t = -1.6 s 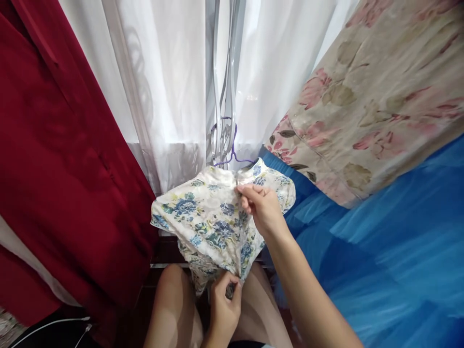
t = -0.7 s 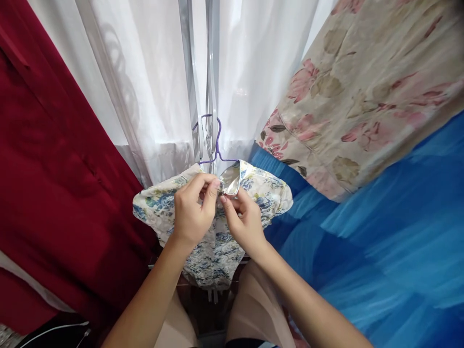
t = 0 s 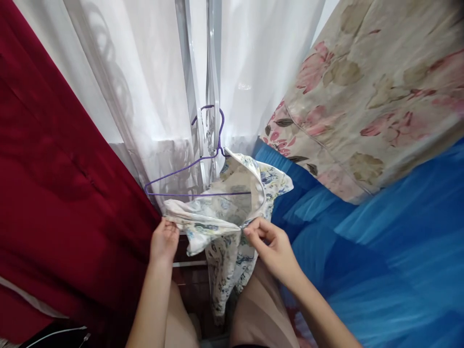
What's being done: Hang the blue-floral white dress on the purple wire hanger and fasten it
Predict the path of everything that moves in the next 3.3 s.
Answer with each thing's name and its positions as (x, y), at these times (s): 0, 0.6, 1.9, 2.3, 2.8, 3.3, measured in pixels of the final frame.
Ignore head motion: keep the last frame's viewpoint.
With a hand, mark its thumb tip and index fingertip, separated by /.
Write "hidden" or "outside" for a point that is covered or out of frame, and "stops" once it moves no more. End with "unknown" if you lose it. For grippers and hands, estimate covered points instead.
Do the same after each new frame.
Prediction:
blue-floral white dress: (231, 224) (238, 280) (248, 325) (208, 275) (187, 250) (211, 249)
left hand: (175, 217)/(172, 223) (243, 255)/(246, 268) (211, 322)/(188, 325) (154, 236)/(157, 237) (167, 188)/(178, 188) (180, 188)/(189, 186)
right hand: (247, 229)/(251, 239) (249, 257)/(250, 267) (281, 327)/(240, 280) (250, 232)/(242, 217) (225, 208)/(236, 218) (282, 200)/(294, 165)

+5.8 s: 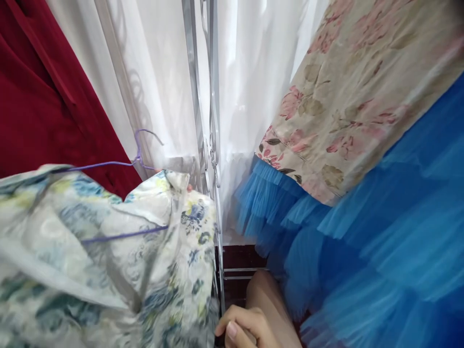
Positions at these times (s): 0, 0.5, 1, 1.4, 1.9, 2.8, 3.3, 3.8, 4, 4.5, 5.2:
blue-floral white dress: hidden hidden (193, 247) (195, 247) (206, 236) (198, 232) (198, 231) (218, 246) (224, 257) (249, 314) (199, 251)

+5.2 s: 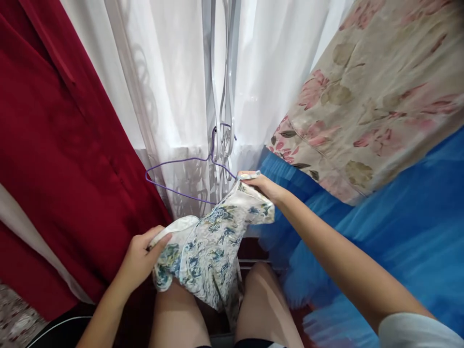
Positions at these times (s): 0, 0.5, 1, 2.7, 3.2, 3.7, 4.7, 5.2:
blue-floral white dress: (210, 246) (209, 227) (222, 237) (154, 280) (222, 235) (213, 228) (211, 223) (210, 226)
purple wire hanger: (204, 176) (204, 176) (204, 176) (200, 207) (262, 178) (238, 171) (234, 173) (234, 173)
left hand: (170, 237)/(169, 245) (152, 170)/(158, 167) (179, 172)/(178, 173) (241, 186)/(246, 183) unknown

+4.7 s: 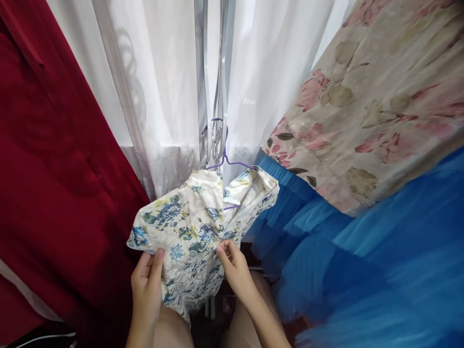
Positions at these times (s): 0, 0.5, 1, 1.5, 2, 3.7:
blue-floral white dress: (199, 232) (198, 235) (197, 237) (225, 235) (221, 234) (233, 243)
left hand: (162, 252)/(159, 242) (159, 256)/(159, 247) (157, 256)/(157, 248) (213, 287)/(214, 274) (221, 288)/(223, 296) (169, 216)/(168, 224)
right hand: (219, 248)/(219, 253) (215, 244)/(216, 252) (214, 249)/(216, 256) (218, 282)/(224, 292) (230, 244)/(229, 255) (251, 238)/(249, 247)

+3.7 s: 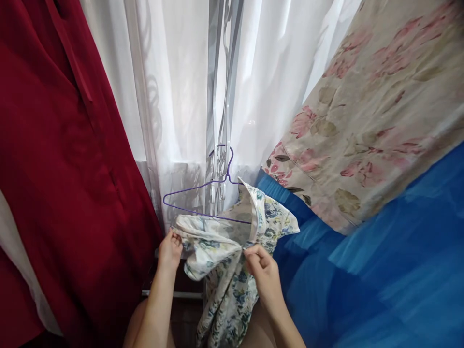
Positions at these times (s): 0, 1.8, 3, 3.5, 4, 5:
blue-floral white dress: (233, 256) (220, 283) (203, 256) (204, 266) (224, 266) (220, 258)
purple wire hanger: (223, 193) (223, 193) (223, 193) (223, 193) (233, 196) (225, 190)
left hand: (175, 227)/(174, 235) (162, 248)/(162, 237) (178, 185)/(185, 187) (183, 180)/(193, 180) (190, 193)/(184, 204) (161, 203)/(164, 206)
right hand: (250, 251)/(248, 260) (269, 239)/(263, 223) (245, 235)/(242, 234) (245, 239)/(242, 239) (279, 231)/(289, 198) (255, 234)/(252, 227)

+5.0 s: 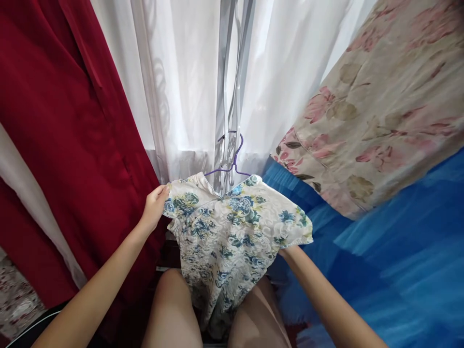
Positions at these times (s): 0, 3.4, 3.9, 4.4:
blue-floral white dress: (228, 237) (220, 251) (224, 238) (228, 237)
purple wire hanger: (233, 176) hidden (223, 185) (223, 185)
right hand: (261, 216)/(259, 211) (253, 284)/(251, 285) (223, 263)/(226, 273) (250, 251)/(252, 263)

